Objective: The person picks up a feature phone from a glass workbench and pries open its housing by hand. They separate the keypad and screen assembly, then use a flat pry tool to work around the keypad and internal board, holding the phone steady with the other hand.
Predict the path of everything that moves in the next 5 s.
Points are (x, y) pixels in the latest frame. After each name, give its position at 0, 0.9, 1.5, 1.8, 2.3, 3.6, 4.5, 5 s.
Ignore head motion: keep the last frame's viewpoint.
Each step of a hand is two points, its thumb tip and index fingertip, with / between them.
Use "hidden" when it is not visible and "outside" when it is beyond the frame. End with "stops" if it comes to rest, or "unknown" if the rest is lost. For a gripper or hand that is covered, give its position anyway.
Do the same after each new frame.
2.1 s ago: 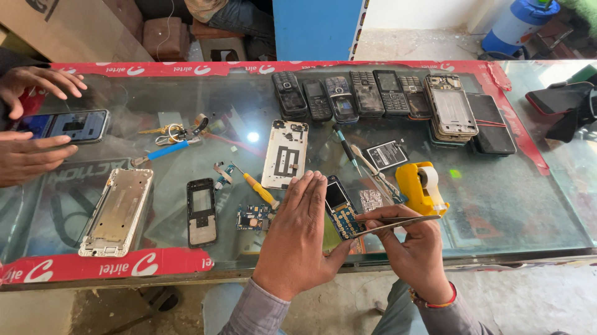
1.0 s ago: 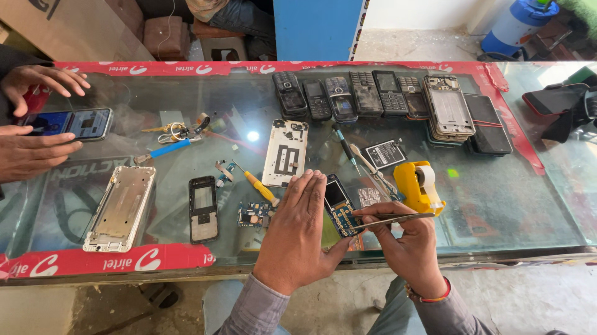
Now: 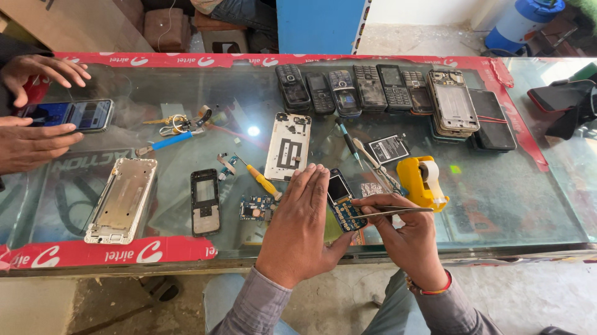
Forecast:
metal tweezers: (393, 213) (391, 210) (391, 211) (381, 206) stops

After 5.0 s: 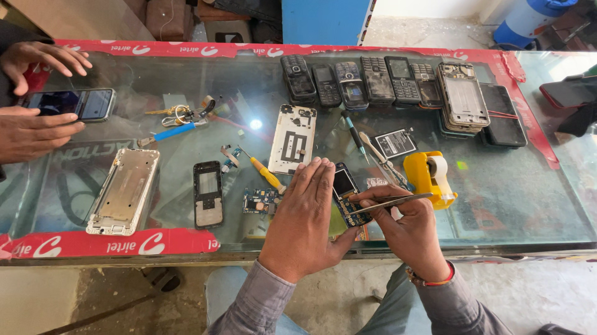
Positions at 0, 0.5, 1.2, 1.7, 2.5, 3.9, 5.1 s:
right hand: (365, 202)/(358, 199) (365, 202)/(358, 199) (365, 203)/(358, 199) (363, 204)/(356, 199) (363, 201)/(357, 197) (361, 200)/(355, 195) (378, 201)/(374, 195)

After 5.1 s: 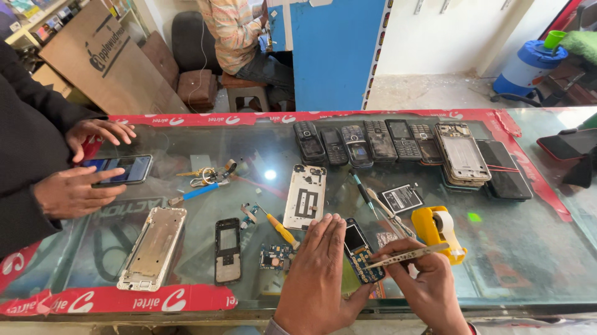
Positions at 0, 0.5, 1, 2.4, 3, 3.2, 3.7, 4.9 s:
metal tweezers: (407, 256) (428, 258) (420, 260) (418, 266) stops
right hand: (388, 262)/(383, 255) (402, 257)/(399, 250) (398, 258)/(391, 250) (394, 271)/(387, 265) stops

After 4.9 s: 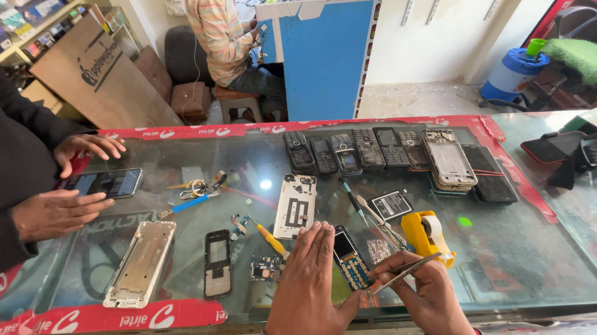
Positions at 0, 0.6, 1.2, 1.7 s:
left hand: (358, 293)/(326, 226) (355, 278)/(326, 220) (352, 281)/(324, 224) (349, 287)/(318, 223)

